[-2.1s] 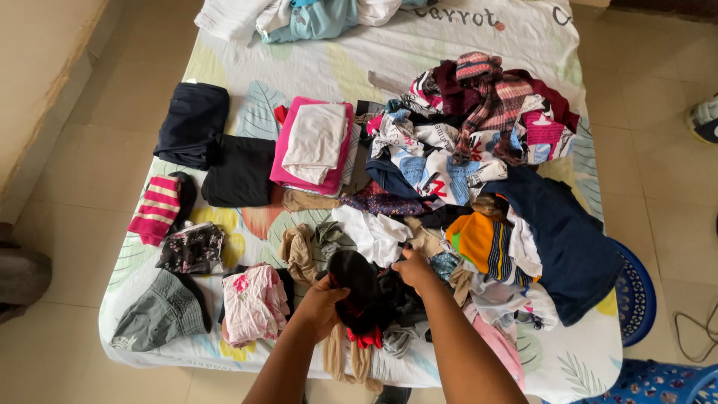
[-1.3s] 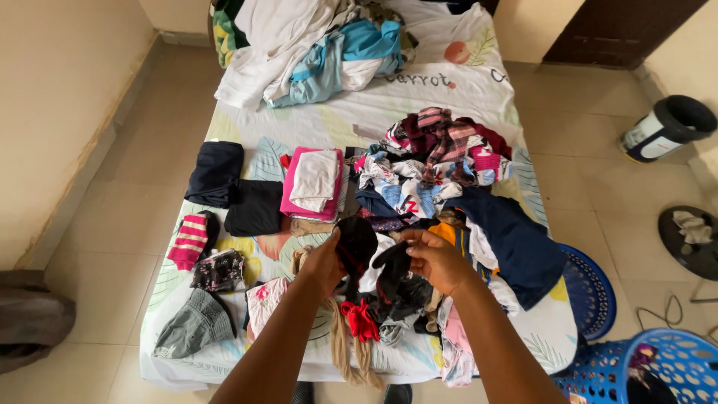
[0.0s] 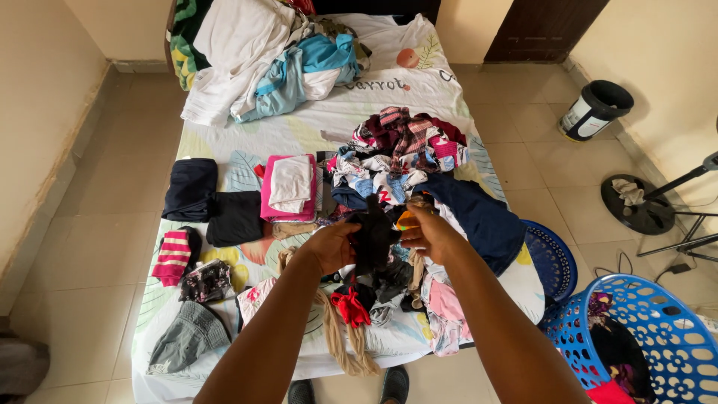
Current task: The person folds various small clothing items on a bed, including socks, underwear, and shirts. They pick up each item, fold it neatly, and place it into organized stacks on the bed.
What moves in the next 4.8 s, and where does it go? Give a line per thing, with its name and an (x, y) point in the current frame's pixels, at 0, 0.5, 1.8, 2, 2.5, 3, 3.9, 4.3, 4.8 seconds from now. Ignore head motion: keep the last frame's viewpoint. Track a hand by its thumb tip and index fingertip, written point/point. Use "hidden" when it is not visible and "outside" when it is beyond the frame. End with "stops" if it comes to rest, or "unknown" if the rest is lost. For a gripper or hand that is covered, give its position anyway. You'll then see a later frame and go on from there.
black socks with red stripe: (372, 238) (360, 258) (334, 277) (333, 284) (337, 262) (353, 233) (321, 217) (345, 241) (340, 229)
left hand: (359, 225)/(368, 224) (339, 215)/(348, 224) (316, 252)/(322, 257) (312, 257)/(320, 262) (318, 238)/(326, 241) (352, 207)/(354, 209) (286, 158)/(306, 161) (339, 230)/(346, 216) (335, 226)/(342, 224)
right hand: (409, 208)/(400, 226) (386, 224)/(381, 204) (350, 309)/(348, 308) (336, 342)/(334, 333) (359, 260)/(356, 257) (361, 203)/(366, 200) (339, 228)/(331, 221) (353, 215)/(348, 208) (372, 205)/(359, 190)

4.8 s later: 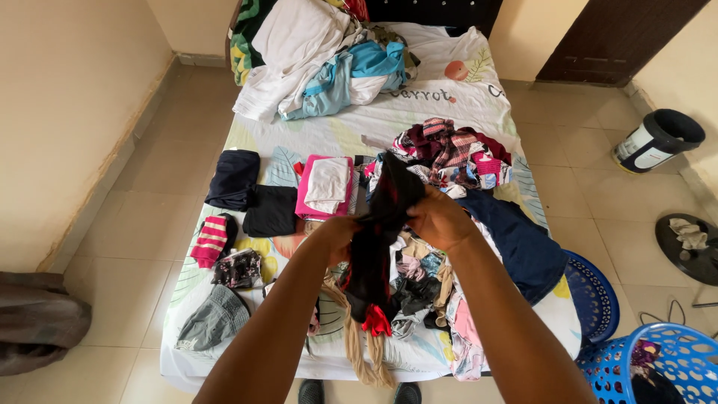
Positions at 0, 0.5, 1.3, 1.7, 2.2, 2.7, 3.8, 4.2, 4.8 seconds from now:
black socks with red stripe: (377, 230) (376, 222) (351, 231) (273, 226) (204, 223) (199, 219) (231, 238) stops
white underwear: (375, 240) (375, 240) (375, 240) (375, 240) (375, 240) (375, 240) (395, 247) (438, 236) (491, 248)
left hand: (371, 226)/(378, 226) (383, 205)/(391, 189) (335, 221)/(341, 221) (262, 230)/(262, 228) (197, 241)/(197, 240) (185, 231)/(191, 231) (393, 294)/(389, 295) (425, 270)/(429, 276) (441, 244)/(442, 234)
right hand: (413, 209)/(401, 193) (369, 219)/(364, 210) (364, 212)/(362, 221) (287, 218)/(288, 209) (217, 220)/(231, 209) (199, 243)/(201, 230) (427, 304)/(424, 302) (426, 287)/(430, 278) (460, 234)/(456, 232)

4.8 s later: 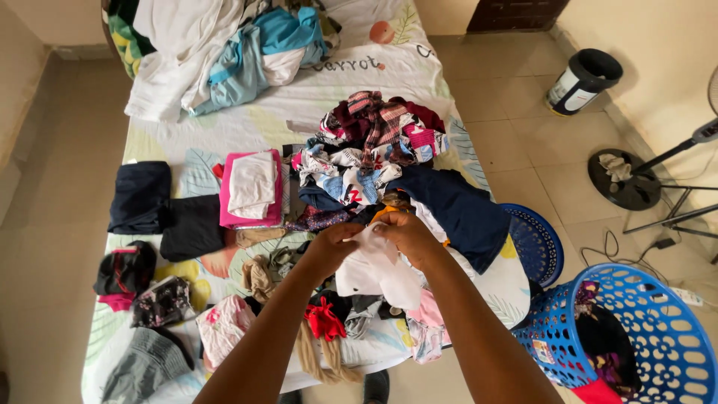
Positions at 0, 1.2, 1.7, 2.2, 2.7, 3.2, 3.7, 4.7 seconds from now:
white underwear: (375, 269) (328, 246) (330, 264) (327, 246) (334, 237) (327, 274) (328, 244) (332, 205)
left hand: (357, 244)/(359, 231) (253, 219)/(261, 224) (329, 215)/(340, 215) (314, 215)/(320, 210) (284, 204)/(304, 213) (301, 238)/(313, 243) (294, 238)/(291, 218) (328, 200)/(337, 195)
right hand: (377, 229)/(374, 227) (412, 233)/(409, 231) (341, 213)/(333, 205) (361, 242)/(368, 222) (373, 211)/(363, 205) (352, 227)/(350, 216) (362, 244)/(360, 224) (335, 200)/(331, 203)

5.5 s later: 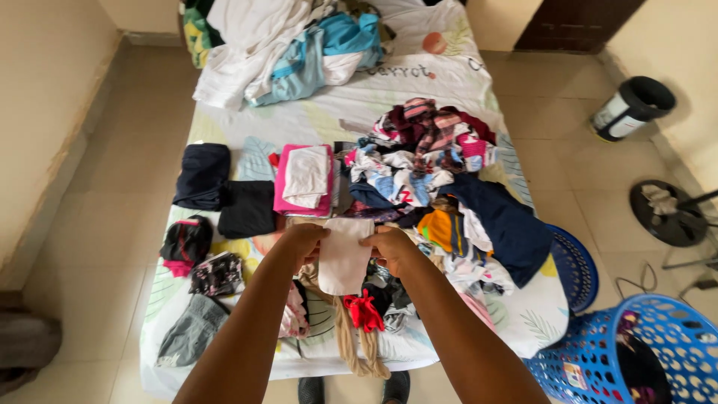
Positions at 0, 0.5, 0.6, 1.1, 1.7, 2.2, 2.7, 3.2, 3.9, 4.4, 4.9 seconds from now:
white underwear: (344, 255) (262, 255) (260, 282) (267, 294) stops
camouflage socks: hidden (329, 255) (329, 255) (329, 255) (329, 255) (329, 255) (326, 252) (364, 265) (369, 253) (375, 238) (360, 215)
navy sock: hidden (361, 248) (361, 248) (361, 248) (361, 248) (363, 251) (363, 284) stops
left hand: (326, 233)/(327, 236) (257, 277)/(257, 278) (260, 312)/(257, 311) (253, 302)/(256, 302) (306, 262)/(323, 263) (337, 291)/(343, 294) (332, 274)/(332, 275) (346, 269)/(346, 262) (335, 233)/(340, 220) (372, 225)/(366, 213) (378, 231)/(365, 223)
right hand: (360, 240)/(362, 238) (284, 277)/(284, 275) (279, 299)/(279, 299) (265, 334)/(262, 312) (353, 285)/(351, 284) (371, 275)/(368, 271) (360, 256)/(361, 245) (374, 266)/(377, 269) (404, 245)/(397, 230) (383, 220)/(375, 211) (375, 213)/(373, 215)

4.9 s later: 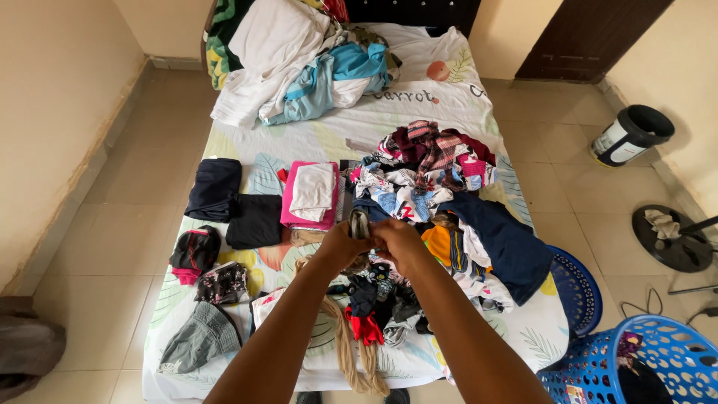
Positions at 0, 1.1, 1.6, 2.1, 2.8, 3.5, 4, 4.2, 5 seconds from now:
camouflage socks: (360, 228) (373, 248) (384, 246) (381, 251) (368, 255) (383, 271) (371, 260) (377, 268) (359, 253)
left hand: (377, 244)/(365, 236) (357, 225)/(363, 231) (345, 253)/(345, 252) (332, 230)/(335, 235) (362, 252)/(366, 236) (381, 265)/(384, 258) (349, 233)/(357, 238) (353, 238)/(343, 232) (348, 242)/(356, 249)
right hand: (375, 227)/(373, 229) (390, 246)/(388, 240) (436, 215)/(429, 225) (438, 221)/(432, 219) (381, 242)/(384, 241) (398, 225)/(396, 226) (378, 278)/(377, 266) (387, 271)/(378, 257) (359, 266)/(360, 264)

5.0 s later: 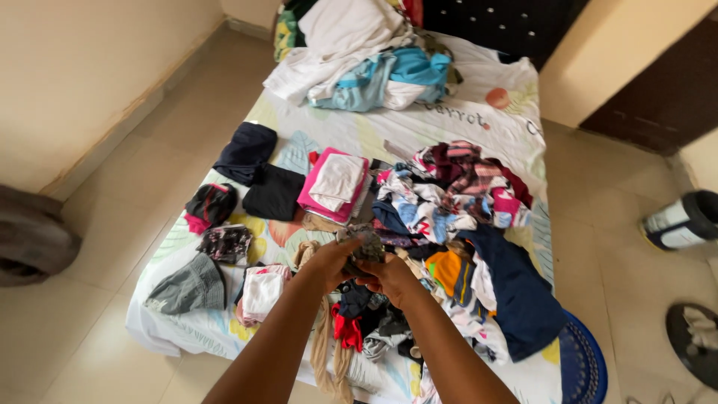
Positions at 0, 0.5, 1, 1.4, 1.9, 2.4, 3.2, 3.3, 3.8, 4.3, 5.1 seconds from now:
camouflage socks: (362, 249) (265, 217) (211, 196) (212, 200) (211, 216) stops
black polka-dot sock: hidden hidden hidden hidden hidden hidden (421, 312) (407, 305) (360, 292) (334, 320) (339, 330)
left hand: (355, 236)/(361, 245) (257, 220)/(254, 217) (195, 206)/(196, 196) (204, 211)/(207, 210) (178, 191)/(199, 187) (310, 248)/(330, 254) (356, 279)/(359, 279) (381, 298)/(376, 287) (346, 260)/(349, 260) (327, 300)/(328, 299) (327, 301)/(326, 301)
right hand: (359, 261)/(361, 261) (270, 229)/(283, 208) (215, 207)/(222, 194) (194, 219)/(198, 196) (217, 213)/(216, 198) (333, 274)/(334, 269) (435, 309)/(440, 302) (420, 302)/(423, 291) (383, 332)/(383, 327) (347, 315)/(344, 305) (374, 330)/(392, 313)

